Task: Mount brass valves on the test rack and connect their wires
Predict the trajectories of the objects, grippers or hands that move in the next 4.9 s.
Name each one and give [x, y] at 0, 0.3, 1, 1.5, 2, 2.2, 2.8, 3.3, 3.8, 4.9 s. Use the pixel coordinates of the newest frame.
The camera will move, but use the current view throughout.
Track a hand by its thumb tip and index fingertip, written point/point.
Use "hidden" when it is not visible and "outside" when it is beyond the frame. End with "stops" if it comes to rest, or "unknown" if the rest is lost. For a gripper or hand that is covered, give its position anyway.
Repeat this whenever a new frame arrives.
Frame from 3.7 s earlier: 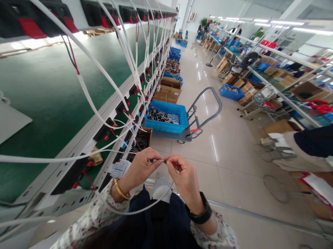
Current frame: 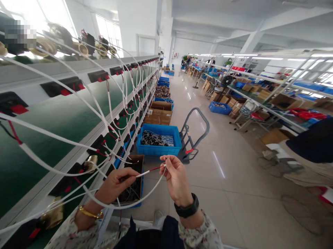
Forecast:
white test lead with red and black wires: [127, 206] [127, 205] [121, 217] [122, 214] [120, 211] [119, 217] [120, 222] [120, 224] [121, 228] hidden
white valve cable with connector: [140, 175] [140, 174] [127, 160] [128, 159] [127, 160] [126, 159] [126, 159] [125, 159] [126, 160] hidden
left hand: [136, 177]/[140, 178] [139, 176]/[142, 173] [145, 162]/[147, 169] [146, 163]/[150, 158] [147, 164]/[149, 165] [149, 167]/[150, 168] [148, 168]/[149, 170] [148, 169]/[150, 171] [149, 172]/[150, 173] [149, 174]/[151, 178]
right hand: [166, 158]/[166, 159] [164, 158]/[163, 161] [156, 164]/[154, 161] [156, 160]/[156, 162] [154, 162]/[154, 165] [152, 164]/[152, 166] [150, 167]/[150, 171] [151, 169]/[151, 171] [152, 172]/[151, 175] [152, 173]/[152, 175]

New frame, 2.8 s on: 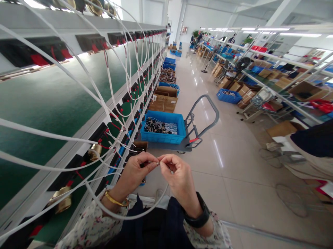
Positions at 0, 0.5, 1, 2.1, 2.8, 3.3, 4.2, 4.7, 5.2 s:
white test lead with red and black wires: [129, 218] [129, 220] [130, 223] hidden [129, 229] [127, 228] [107, 214] stops
white test lead with red and black wires: hidden hidden hidden hidden hidden hidden hidden [141, 152] [150, 152]
left hand: [158, 163]/[159, 165] [158, 165]/[159, 166] [159, 167]/[160, 168] [159, 169]/[160, 172] [156, 172]/[158, 174] [157, 173]/[158, 177] unknown
right hand: [161, 163]/[160, 167] [162, 166]/[161, 167] [163, 169]/[162, 172] [162, 169]/[162, 171] [160, 176]/[160, 179] [158, 176]/[156, 180] [115, 153]/[113, 144] [160, 151]/[159, 157] [181, 148]/[181, 151]

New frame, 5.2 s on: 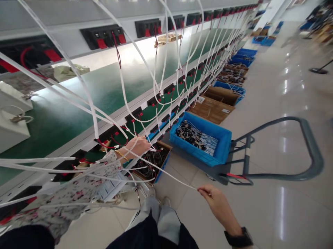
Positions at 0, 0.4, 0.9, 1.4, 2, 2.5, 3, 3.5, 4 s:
white test lead with red and black wires: [159, 168] [174, 176] [134, 194] [116, 207] [118, 204] [115, 204] [114, 204] [112, 206] [111, 210]
white valve cable with connector: [148, 147] [157, 158] [139, 162] [133, 173] [128, 173] [127, 176] [126, 175] [126, 177] [126, 178]
left hand: [152, 147]/[147, 149] [165, 162]/[169, 163] [140, 164]/[143, 163] [138, 168]/[147, 157] [139, 163]/[144, 162] [140, 165]/[143, 166] [139, 165]/[141, 167] [139, 165]/[142, 167] [140, 168]/[142, 169]
right hand: [199, 190]/[198, 193] [233, 201]/[232, 201] [172, 188]/[171, 195] [151, 173]/[152, 177] [147, 169]/[146, 167] [141, 166]/[142, 167] [140, 167]/[138, 167] [139, 167]/[139, 168] [139, 172]/[137, 174]

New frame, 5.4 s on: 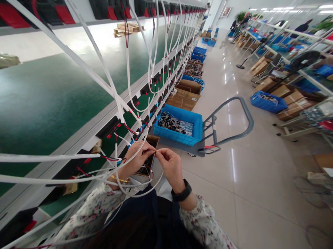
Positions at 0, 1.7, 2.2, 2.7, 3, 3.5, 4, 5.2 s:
white test lead with red and black wires: [133, 196] [117, 155] hidden hidden hidden hidden hidden hidden
white test lead with red and black wires: hidden hidden hidden [142, 117] [141, 122] [142, 119] [168, 130] [178, 133]
white valve cable with connector: hidden hidden hidden hidden hidden hidden [162, 155] [154, 160]
right hand: [157, 153]/[155, 154] [155, 137]/[153, 140] [123, 133]/[121, 136] [144, 119]/[142, 122] [142, 123]/[141, 125] [139, 120]/[137, 120] [195, 143]/[192, 145] [220, 133]/[220, 135]

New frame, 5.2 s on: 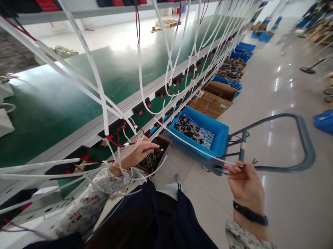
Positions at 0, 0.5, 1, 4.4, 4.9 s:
white test lead with red and black wires: [190, 145] [197, 136] [195, 131] hidden hidden
white valve cable with connector: [153, 170] [120, 165] [144, 187] hidden hidden
left hand: [154, 149]/[160, 147] [101, 157]/[117, 144] [145, 183]/[145, 179] unknown
right hand: [249, 163]/[248, 165] [247, 136]/[245, 137] [230, 118]/[226, 118] unknown

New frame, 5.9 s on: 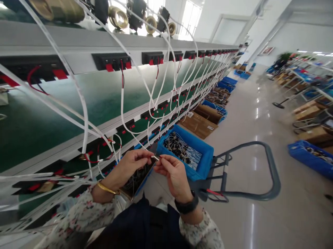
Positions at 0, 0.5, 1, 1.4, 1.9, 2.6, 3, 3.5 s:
white test lead with red and black wires: [146, 144] [149, 145] [157, 146] [162, 142] [146, 146] [153, 147] [154, 147] [155, 148]
white valve cable with connector: [140, 147] [144, 156] [144, 157] [143, 159] [142, 160] [142, 164] [142, 166] [143, 168]
left hand: [150, 160]/[154, 156] [150, 157]/[153, 155] [151, 156]/[151, 157] [151, 155]/[148, 163] [149, 160]/[147, 166] [147, 164]/[148, 166] [147, 167]/[147, 169] [148, 170]/[148, 172]
right hand: [162, 159]/[160, 157] [158, 158]/[158, 157] [155, 159]/[154, 158] [154, 161]/[148, 160] [149, 163]/[150, 164] [150, 162]/[149, 165] [149, 166]/[148, 168] [149, 169]/[149, 172]

